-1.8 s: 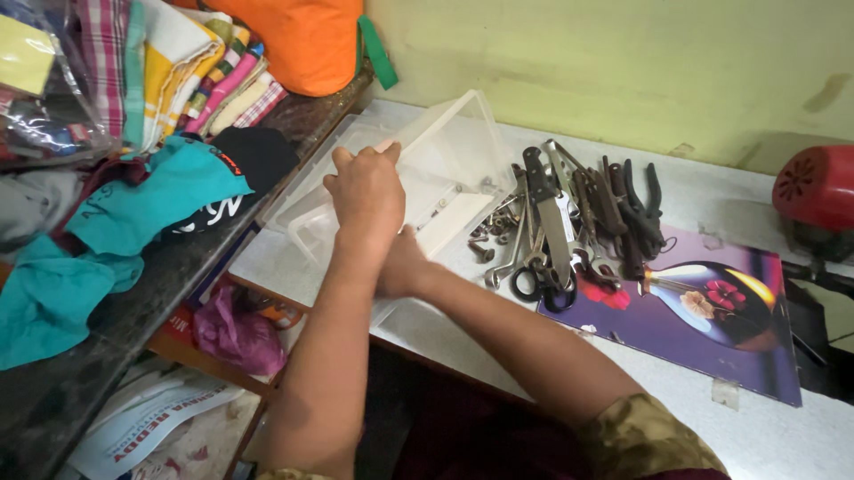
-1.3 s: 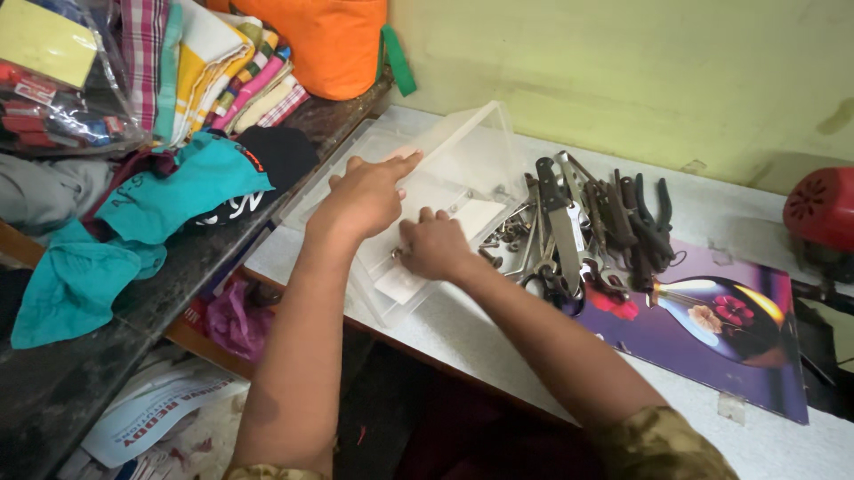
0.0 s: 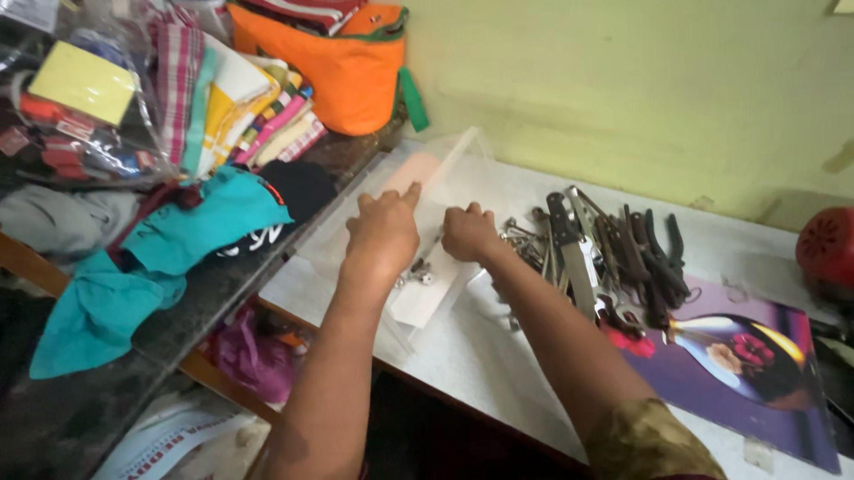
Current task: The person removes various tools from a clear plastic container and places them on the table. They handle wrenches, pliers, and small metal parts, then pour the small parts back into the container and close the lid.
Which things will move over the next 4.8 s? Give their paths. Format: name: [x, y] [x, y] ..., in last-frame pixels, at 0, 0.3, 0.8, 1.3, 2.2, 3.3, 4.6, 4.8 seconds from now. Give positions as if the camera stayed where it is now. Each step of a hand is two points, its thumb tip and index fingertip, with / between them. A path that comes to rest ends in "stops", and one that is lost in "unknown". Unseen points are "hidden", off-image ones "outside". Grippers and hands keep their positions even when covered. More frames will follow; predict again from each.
handful of small metal parts: [420, 272] [422, 271] [406, 268] [416, 269] [527, 235] [520, 256] stops
right hand: [449, 235]/[452, 224] [433, 249]/[446, 232] [396, 274]/[430, 237] [409, 276]/[417, 262] [522, 238]/[520, 230] [411, 268]/[408, 267] [412, 267]/[421, 253] [411, 269]/[409, 266]

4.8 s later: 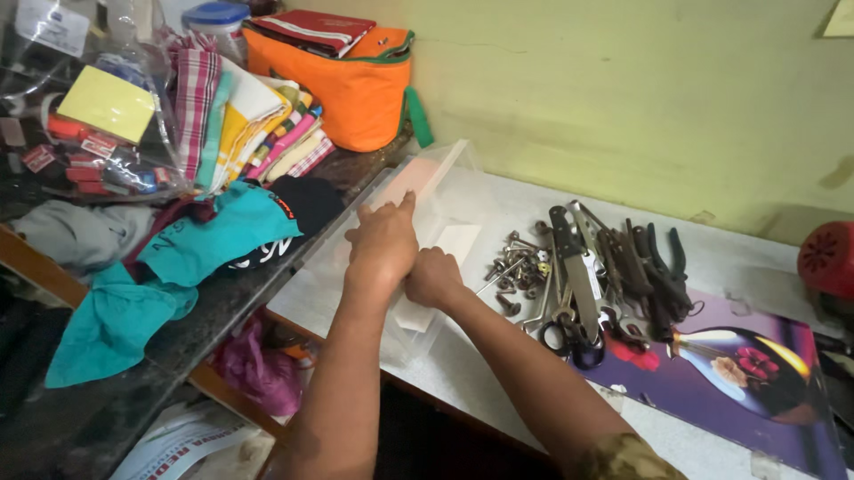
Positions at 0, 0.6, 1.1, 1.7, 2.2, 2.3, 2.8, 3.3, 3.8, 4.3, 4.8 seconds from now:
clear plastic container: [427, 240] [423, 218] [426, 226] [449, 216] [435, 245] [437, 237] [438, 234] [460, 227] [455, 237] [431, 207] [396, 227]
left hand: [401, 236]/[410, 192] [431, 241]/[425, 197] [414, 240]/[416, 204] [515, 279]/[534, 276] [589, 421]/[618, 365] [581, 421]/[604, 363] [581, 389]/[575, 310] [473, 299]/[432, 233] [456, 257]/[436, 208] [361, 286]/[360, 264] [390, 318]/[390, 310]
right hand: [411, 280]/[409, 278] [395, 268]/[411, 253] [524, 239]/[525, 237] [504, 222]/[488, 228] [490, 237]/[484, 243] [494, 235]/[488, 242] [494, 236]/[481, 243] [512, 230]/[505, 243] [501, 230]/[493, 239] [453, 128]/[449, 128] [380, 161]/[388, 181]

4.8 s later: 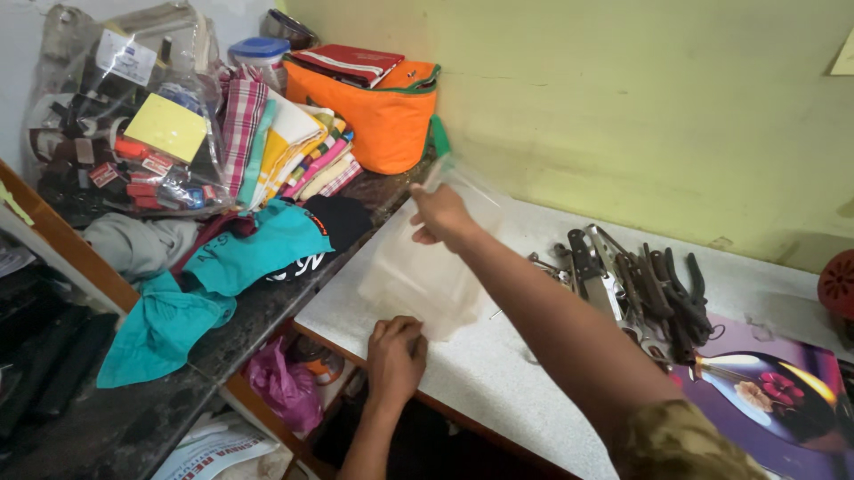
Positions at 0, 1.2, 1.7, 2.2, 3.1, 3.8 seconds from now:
clear plastic container: [430, 251] [423, 242] [431, 244] [438, 254] [410, 248] [410, 248]
pile of metal hand tools: [638, 293] [638, 293] [638, 293] [638, 293] [638, 293] [610, 301]
left hand: [422, 339]/[422, 331] [448, 335]/[408, 317] [424, 333]/[395, 310] [437, 339]/[374, 299] [472, 358]/[422, 325] [569, 268]/[541, 243]
right hand: [415, 189]/[421, 207] [413, 312]/[402, 286] [513, 261]/[504, 219] [519, 240]/[535, 218] [513, 237]/[517, 213] [678, 276]/[702, 262]

